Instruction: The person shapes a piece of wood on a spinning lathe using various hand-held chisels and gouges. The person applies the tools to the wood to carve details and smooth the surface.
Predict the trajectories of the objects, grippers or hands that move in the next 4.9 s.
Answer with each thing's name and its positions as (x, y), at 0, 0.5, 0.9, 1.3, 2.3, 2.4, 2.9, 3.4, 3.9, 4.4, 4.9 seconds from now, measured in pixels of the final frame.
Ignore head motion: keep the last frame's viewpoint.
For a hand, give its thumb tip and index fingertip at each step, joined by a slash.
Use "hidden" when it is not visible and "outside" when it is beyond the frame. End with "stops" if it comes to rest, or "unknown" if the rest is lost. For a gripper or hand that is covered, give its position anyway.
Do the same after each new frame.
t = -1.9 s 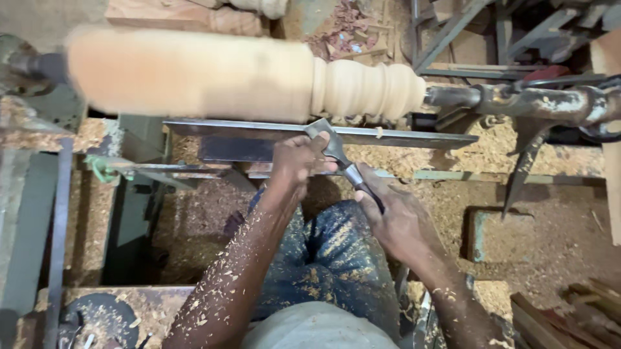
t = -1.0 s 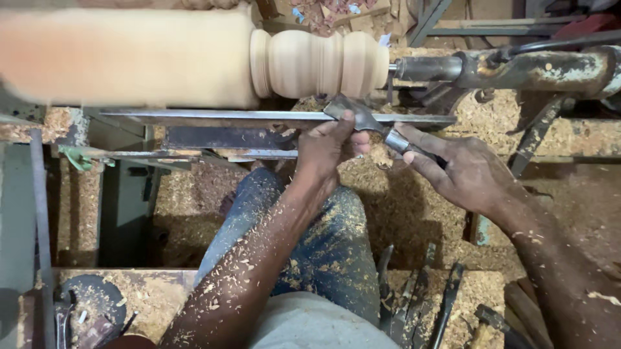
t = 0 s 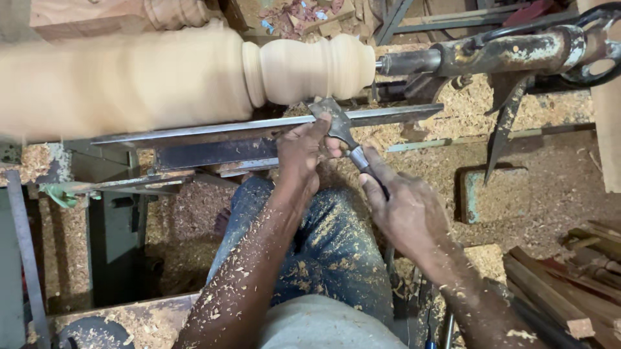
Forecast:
wide flat chisel with dark handle: (359, 158) (344, 164) (357, 161) (381, 146) (347, 180) (346, 179) (308, 176) (298, 173) (338, 175) (381, 180) (379, 161)
left hand: (327, 116)/(331, 127) (321, 116)/(325, 128) (328, 115)/(331, 127) (338, 114)/(344, 126) (338, 120)/(340, 149) (349, 136)/(364, 152) (336, 129)/(335, 154) (329, 131)/(329, 150) (348, 131)/(355, 142) (377, 131)/(382, 140) (353, 125)/(364, 140)
right hand: (363, 181)/(371, 147) (346, 192)/(359, 157) (360, 187)/(368, 156) (392, 169)/(388, 140) (355, 194)/(338, 188) (355, 187)/(327, 201) (310, 179)/(292, 191) (301, 173)/(280, 183) (342, 173)/(329, 188) (388, 175)/(379, 183) (387, 184)/(392, 147)

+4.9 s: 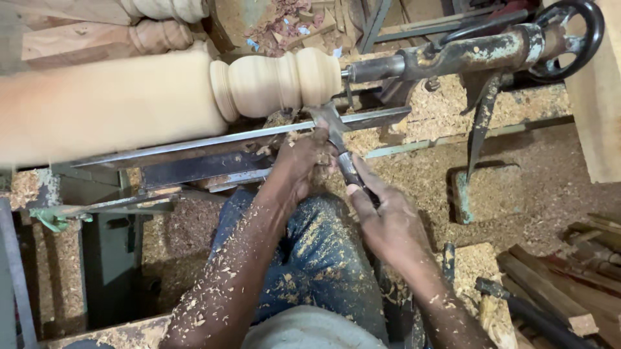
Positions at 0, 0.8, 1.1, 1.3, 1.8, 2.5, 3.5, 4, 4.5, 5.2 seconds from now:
wide flat chisel with dark handle: (347, 167) (378, 138) (384, 135) (386, 134) (389, 131) (381, 140) (371, 147) (383, 139) (382, 138) (375, 146)
left hand: (322, 132)/(335, 146) (341, 118)/(352, 125) (344, 113)/(359, 127) (346, 113)/(361, 125) (350, 113)/(364, 130) (344, 119)/(357, 132) (340, 116)/(349, 132) stops
right hand: (352, 189)/(355, 152) (396, 156)/(380, 128) (398, 152)/(382, 123) (400, 150)/(385, 125) (408, 149)/(393, 127) (399, 162)/(388, 138) (384, 170)/(376, 139) (402, 161)/(386, 130) (397, 160)/(384, 130) (384, 168)/(382, 141)

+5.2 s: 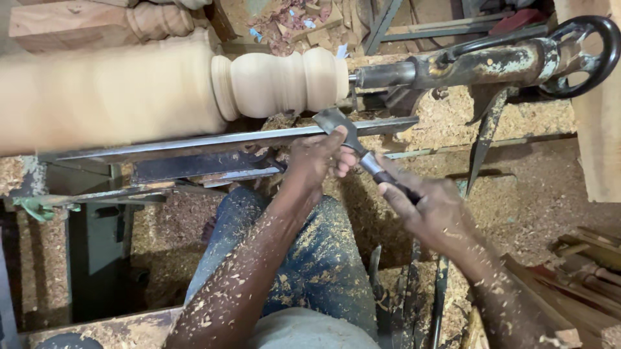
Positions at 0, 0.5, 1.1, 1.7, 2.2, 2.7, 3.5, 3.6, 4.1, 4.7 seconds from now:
wide flat chisel with dark handle: (372, 165) (379, 154) (365, 166) (345, 182) (330, 199) (299, 210) (240, 206) (238, 203) (263, 210) (328, 210)
left hand: (342, 131)/(348, 147) (342, 130)/(350, 145) (337, 133)/(343, 149) (337, 134)/(348, 150) (331, 143)/(348, 148) (321, 154)/(329, 148) (299, 138)/(311, 157) (298, 138)/(307, 160) (312, 149)/(320, 151) (341, 149)/(352, 156)
right hand: (379, 189)/(379, 161) (391, 183)/(381, 150) (378, 190)/(374, 158) (372, 194)/(365, 163) (352, 199)/(347, 167) (323, 209)/(332, 173) (267, 201)/(287, 166) (262, 197)/(284, 166) (292, 211)/(315, 175) (342, 210)/(352, 172)

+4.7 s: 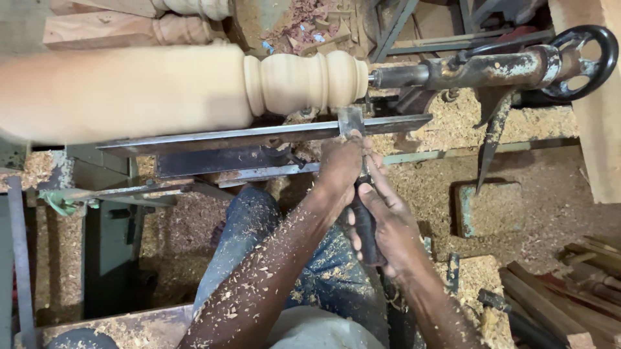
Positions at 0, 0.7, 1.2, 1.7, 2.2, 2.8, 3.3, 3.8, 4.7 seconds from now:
wide flat chisel with dark handle: (361, 179) outside (475, 326) stops
chisel with blue collar and wooden handle: (385, 295) (385, 295) (385, 295) (385, 295) (385, 295) (313, 211) (276, 184) (275, 187) (327, 194)
left hand: (359, 138)/(369, 146) (362, 151)/(346, 136) (368, 177)/(353, 142) (367, 284)/(366, 263) (351, 280)/(346, 261) (333, 145)/(346, 169) (324, 130)/(318, 156) (322, 133)/(314, 139) (339, 140)/(345, 158)
right hand: (367, 191)/(373, 157) outside outside (406, 299)/(404, 301) unknown

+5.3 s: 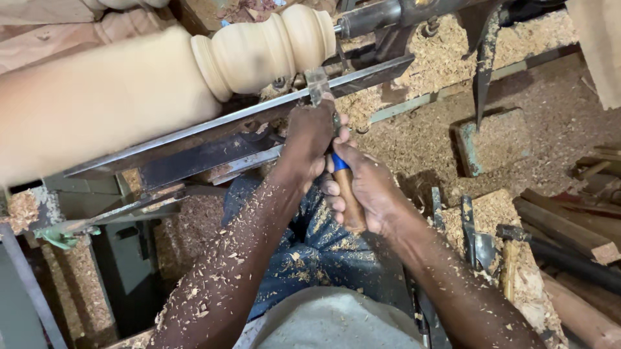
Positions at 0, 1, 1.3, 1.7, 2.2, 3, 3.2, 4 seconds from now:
chisel with blue collar and wooden handle: (338, 158) (385, 135) (391, 129) (398, 120) (387, 132) (368, 154) (362, 126) (357, 102)
left hand: (328, 98)/(339, 112) (352, 94)/(352, 108) (350, 86)/(367, 106) (351, 77)/(369, 91) (351, 85)/(366, 103) (329, 111)/(333, 122) (312, 96)/(322, 118) (304, 84)/(316, 101)
right hand: (341, 142)/(323, 171) (383, 115)/(387, 149) (389, 112)/(398, 144) (390, 103)/(405, 133) (386, 121)/(389, 147) (362, 156)/(361, 129) (360, 135)/(354, 108) (360, 109)/(344, 90)

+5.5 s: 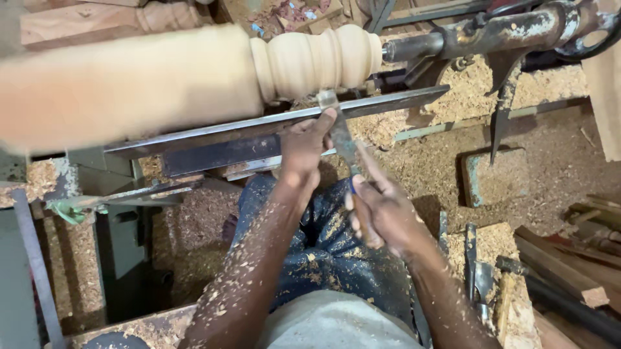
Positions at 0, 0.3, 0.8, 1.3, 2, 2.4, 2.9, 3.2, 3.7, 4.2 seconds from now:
chisel with blue collar and wooden handle: (354, 177) (342, 178) (356, 176) (357, 167) (359, 166) (357, 167) (350, 168) (341, 170) (327, 176) (305, 178)
left hand: (333, 113)/(331, 134) (312, 112)/(314, 133) (317, 115)/(320, 129) (322, 115)/(310, 126) (321, 105)/(315, 123) (321, 106)/(313, 121) (317, 109)/(319, 118) (314, 108)/(319, 118) (322, 120)/(337, 128) (310, 122)/(324, 134)
right hand: (358, 180)/(360, 144) (343, 170)/(337, 138) (356, 167)/(351, 138) (356, 161)/(352, 133) (359, 160)/(350, 132) (353, 163)/(348, 129) (345, 168)/(342, 133) (335, 171)/(335, 134) (327, 178)/(324, 152) (303, 182)/(314, 147)

